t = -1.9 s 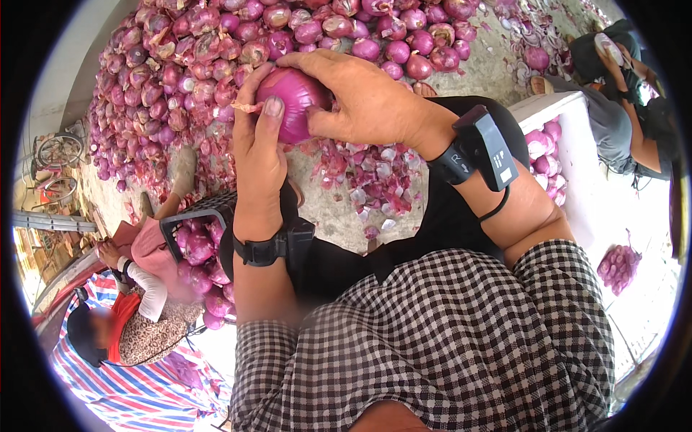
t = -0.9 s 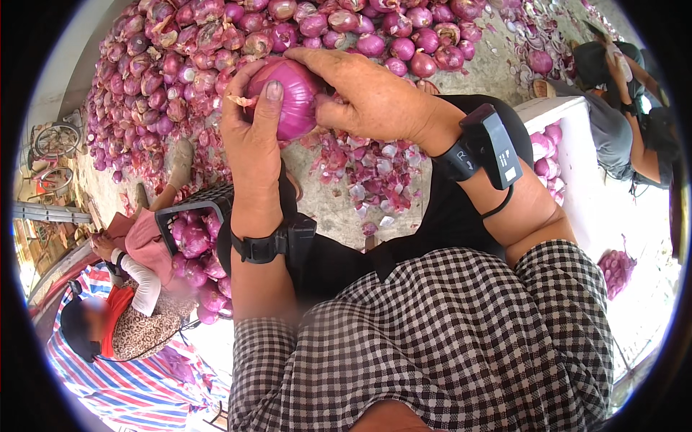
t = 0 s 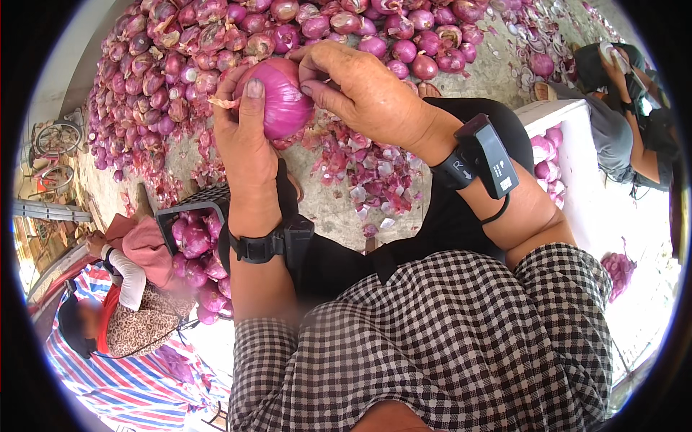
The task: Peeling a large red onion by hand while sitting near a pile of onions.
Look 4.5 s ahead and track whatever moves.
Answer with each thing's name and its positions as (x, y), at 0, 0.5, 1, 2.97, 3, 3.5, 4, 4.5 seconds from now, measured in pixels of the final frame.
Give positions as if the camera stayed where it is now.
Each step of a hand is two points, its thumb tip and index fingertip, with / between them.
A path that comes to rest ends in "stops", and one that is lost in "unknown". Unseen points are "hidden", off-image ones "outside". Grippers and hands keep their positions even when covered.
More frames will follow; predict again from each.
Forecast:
large red onion: (277, 98) (276, 100) (273, 102) (294, 120) (292, 120) (288, 116) (278, 112) (282, 108)
left hand: (251, 81)/(246, 69) (268, 92)/(251, 68) (246, 87)/(245, 66) (263, 80)/(277, 80) (261, 81)/(277, 81) (257, 79)/(273, 77) (236, 75)/(265, 72) (247, 75)/(268, 69)
right hand: (306, 94)/(312, 74) (306, 99)/(301, 59) (309, 104)/(283, 57) (320, 107)/(305, 79) (320, 103)/(302, 76) (311, 118)/(302, 75) (310, 107)/(295, 77) (313, 93)/(310, 76)

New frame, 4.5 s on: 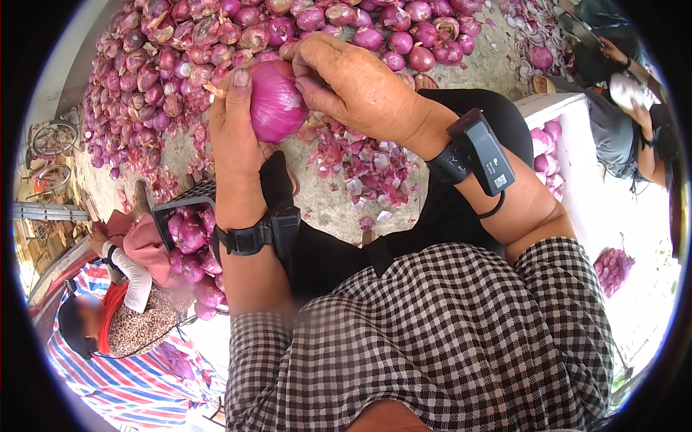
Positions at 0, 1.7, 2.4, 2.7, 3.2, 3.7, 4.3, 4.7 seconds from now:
large red onion: (274, 100) (259, 105) (245, 103) (250, 103) (242, 122) (273, 103) (281, 95) (278, 93)
left hand: (237, 68)/(260, 61) (208, 94)/(239, 61) (198, 99)/(233, 70) (193, 91)/(232, 66) (187, 119)/(220, 66) (299, 121)/(257, 62) (305, 121)/(268, 54) (306, 120)/(265, 54)
right hand: (305, 85)/(303, 67) (299, 73)/(298, 62) (300, 87)/(285, 63) (291, 86)/(291, 68) (342, 60)/(316, 45) (302, 121)/(272, 57) (311, 91)/(289, 48) (311, 87)/(286, 49)

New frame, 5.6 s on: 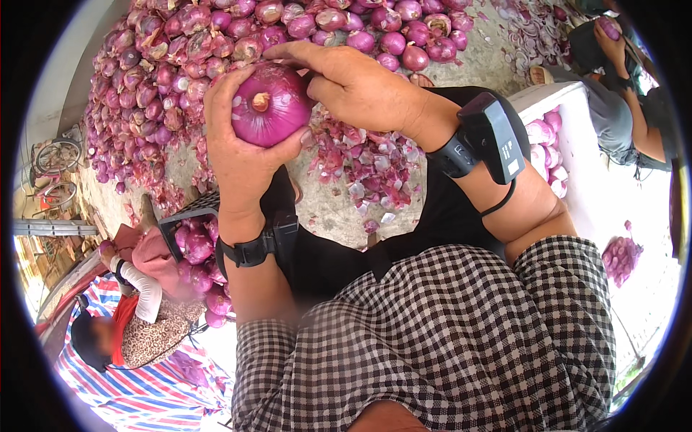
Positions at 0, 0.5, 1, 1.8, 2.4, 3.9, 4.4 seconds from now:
large red onion: (271, 104) (258, 98) (260, 101) (252, 99) (237, 97) (238, 104) (239, 122)
left hand: (299, 128)/(251, 70) (294, 116)/(234, 69) (295, 125)/(229, 70) (293, 121)/(223, 71) (278, 112)/(209, 74) (202, 128)/(219, 77) (193, 125)/(222, 78)
right hand: (309, 82)/(273, 55) (288, 90)/(294, 70) (309, 53)/(318, 44) (287, 95)/(275, 59) (283, 81)/(281, 56) (280, 93)/(272, 64) (322, 85)/(309, 69)

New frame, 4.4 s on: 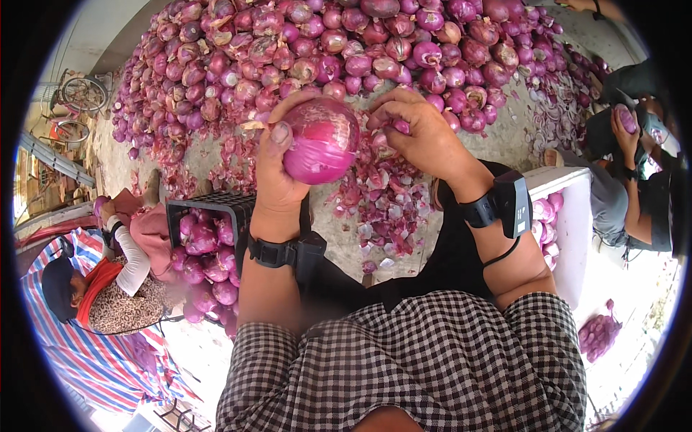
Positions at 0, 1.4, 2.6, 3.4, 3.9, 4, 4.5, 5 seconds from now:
large red onion: (318, 139) (343, 146) (345, 148) (341, 139) (339, 137) (340, 136) (327, 137) (288, 133)
left hand: (283, 126)/(310, 94) (355, 152)/(348, 111) (358, 149)/(352, 115) (343, 128)/(339, 99) (355, 136)/(342, 100) (355, 136)/(342, 101) (303, 118)/(316, 94) (233, 119)/(270, 88)
right hand: (383, 131)/(377, 113) (360, 156)/(363, 128) (360, 155)/(366, 135) (361, 139)/(370, 121) (369, 127)/(381, 120) (371, 125)/(384, 119) (383, 111)/(391, 99) (371, 147)/(368, 128)

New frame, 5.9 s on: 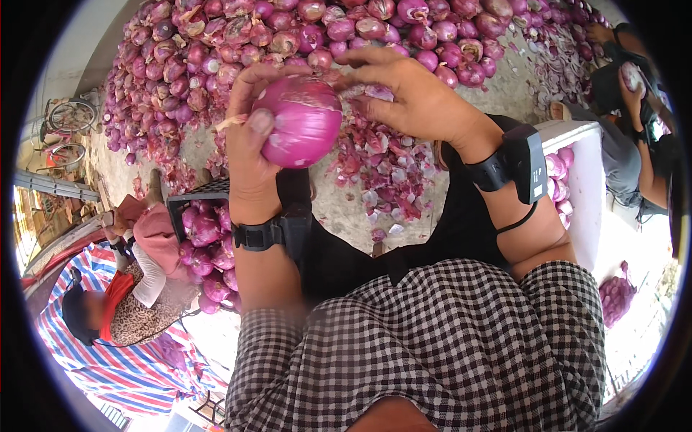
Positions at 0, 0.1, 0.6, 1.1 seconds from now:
large red onion: (296, 120) (301, 121) (315, 126) (317, 124)
left hand: (262, 112)/(284, 69) (283, 117)/(289, 74) (319, 123)/(320, 86) (330, 123)/(331, 90)
right hand: (359, 96)/(344, 77) (347, 108)/(329, 80) (343, 123)/(332, 79) (342, 121)/(330, 81)

